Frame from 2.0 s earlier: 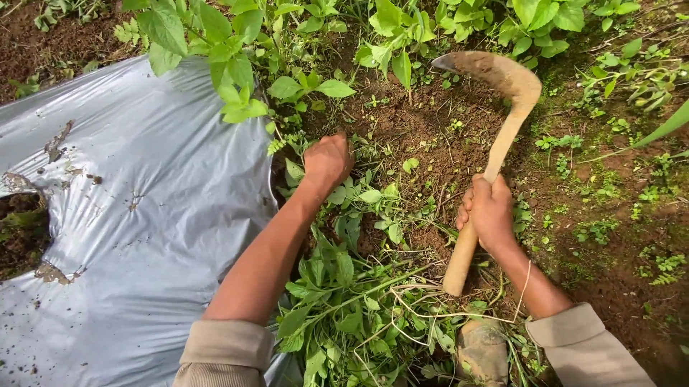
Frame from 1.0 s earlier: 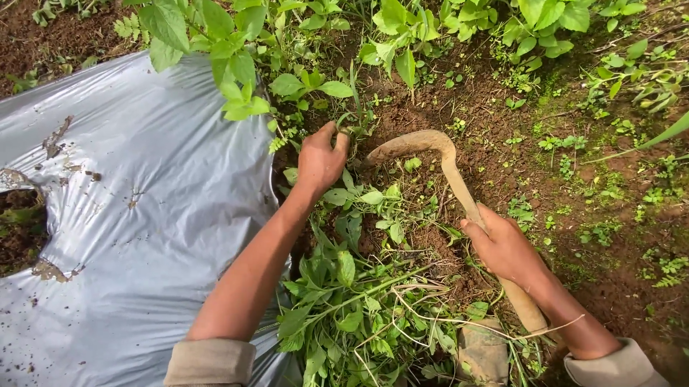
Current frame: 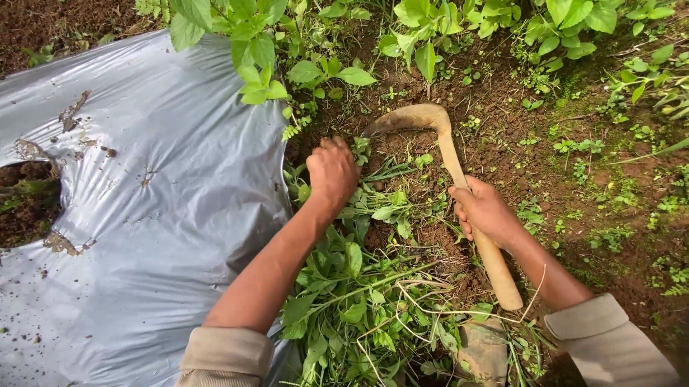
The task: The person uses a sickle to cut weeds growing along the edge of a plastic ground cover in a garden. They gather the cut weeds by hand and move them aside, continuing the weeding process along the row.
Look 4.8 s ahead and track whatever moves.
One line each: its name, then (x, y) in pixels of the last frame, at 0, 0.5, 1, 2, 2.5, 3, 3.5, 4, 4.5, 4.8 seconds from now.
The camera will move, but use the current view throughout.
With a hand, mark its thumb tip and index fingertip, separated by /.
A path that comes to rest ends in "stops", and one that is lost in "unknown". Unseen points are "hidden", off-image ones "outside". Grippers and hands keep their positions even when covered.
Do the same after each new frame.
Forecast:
sickle with wooden handle: (459, 181) (479, 183) (488, 220) (455, 205) (478, 236) (473, 262) (539, 205) (544, 135) (505, 104) (424, 98)
bunch of cut green weeds: (357, 299) (357, 299) (357, 299) (359, 299) (363, 295) (366, 297) (366, 312) (361, 305) (352, 289) (352, 289)
left hand: (359, 163)/(337, 144) (359, 185)/(351, 185) (367, 180)/(378, 142) (382, 227)/(370, 209) (402, 236)/(396, 206) (405, 215)/(382, 172) (428, 312)/(411, 240) (421, 273)/(410, 229) (379, 163)/(365, 137) (347, 144)/(344, 118)
right hand: (458, 189)/(451, 185) (478, 199)/(470, 198) (495, 239)/(487, 229) (460, 215)/(453, 215) (486, 247)/(478, 244) (482, 268)/(477, 262) (528, 223)/(525, 228) (532, 160)/(530, 158) (498, 132)/(496, 131) (415, 114)/(414, 112)

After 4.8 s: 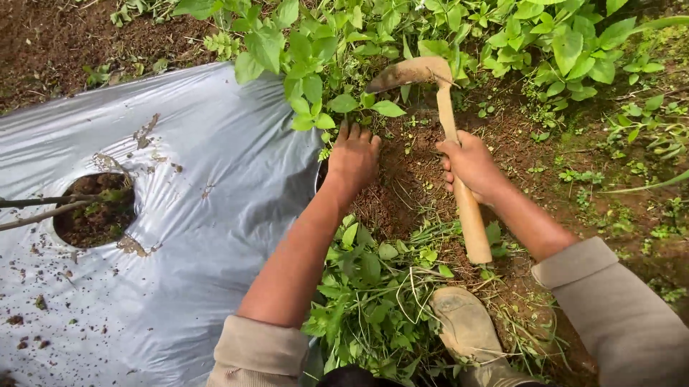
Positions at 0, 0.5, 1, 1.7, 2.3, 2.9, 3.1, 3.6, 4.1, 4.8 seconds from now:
sickle with wooden handle: (450, 133) (419, 131) (426, 131) (420, 157) (440, 124) (420, 165) (434, 134) (450, 159) (452, 156) (439, 167)
left hand: (377, 168)/(374, 144) (335, 107)/(333, 94) (338, 116)/(335, 115) (339, 118)/(336, 123) (343, 122)/(339, 130) (345, 126)/(339, 136) (347, 125)/(340, 137) (375, 174)/(364, 181) (377, 185)/(378, 165) (341, 149)/(335, 155)
right hand: (442, 146)/(440, 144) (413, 140)/(409, 141) (421, 142)/(415, 142) (418, 165)/(414, 166) (425, 145)/(420, 145) (417, 178)/(414, 181) (424, 154)/(421, 155) (443, 173)/(438, 176) (449, 167)/(445, 168) (433, 179)/(427, 180)

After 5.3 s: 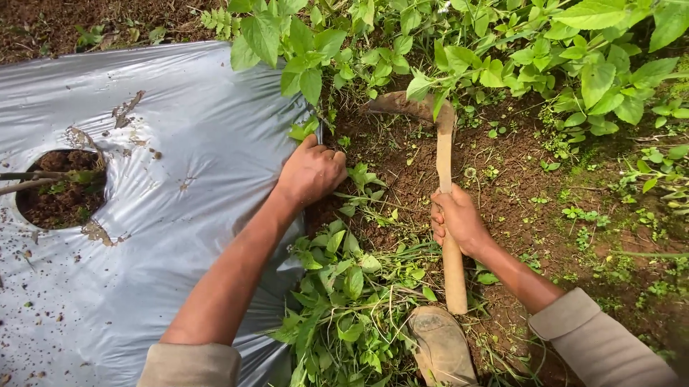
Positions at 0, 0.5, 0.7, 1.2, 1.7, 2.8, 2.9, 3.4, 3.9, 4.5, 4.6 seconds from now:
sickle with wooden handle: (445, 181) (463, 158) (454, 213) (473, 155) (473, 236) (440, 311) (443, 310) (458, 334) (540, 346) (523, 372) (519, 374)
bunch of cut green weeds: (349, 305) (349, 305) (348, 297) (350, 290) (364, 277) (358, 325) (358, 325) (364, 295) (407, 272) (426, 269) (442, 270)
left hand: (345, 164)/(333, 169) (365, 229)/(353, 233) (390, 261)/(382, 259) (359, 178)/(353, 158) (379, 216)/(365, 193) outside outside (378, 310)/(369, 327) (414, 296)/(377, 277) (415, 266)/(357, 250) (437, 283)/(413, 286)
right hand: (432, 201)/(425, 197) (453, 179)/(447, 176) (455, 227)/(450, 223) (462, 173)/(462, 175) (471, 257)/(466, 260) (436, 340)/(441, 321) (441, 340)/(447, 320) (455, 362)/(457, 343) (527, 377)/(526, 372) outside/(502, 383) outside/(499, 378)

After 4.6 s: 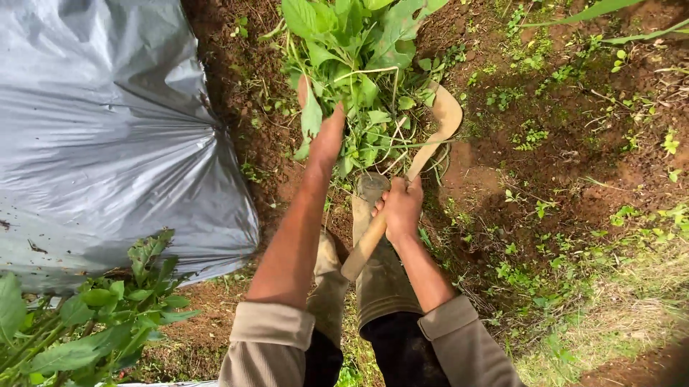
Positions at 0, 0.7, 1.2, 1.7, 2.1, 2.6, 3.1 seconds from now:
sickle with wooden handle: (416, 170) (446, 272) outside outside outside outside outside
bunch of cut green weeds: (361, 77) (490, 137) outside outside outside outside outside
left hand: (345, 92)/(329, 98) (494, 215)/(403, 162) outside outside outside outside outside
right hand: (397, 184)/(400, 174) (442, 270)/(429, 264) outside outside outside outside outside

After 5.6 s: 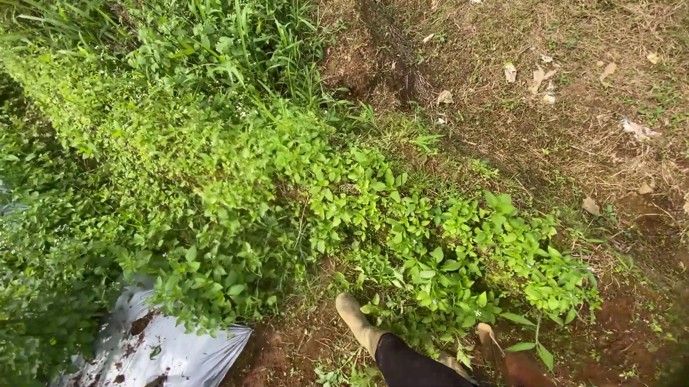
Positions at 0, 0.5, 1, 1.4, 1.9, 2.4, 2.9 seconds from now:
sickle with wooden handle: (490, 344) (401, 335) outside outside outside outside outside
right hand: (501, 381)/(503, 380) (410, 363)/(431, 347) outside outside outside outside outside

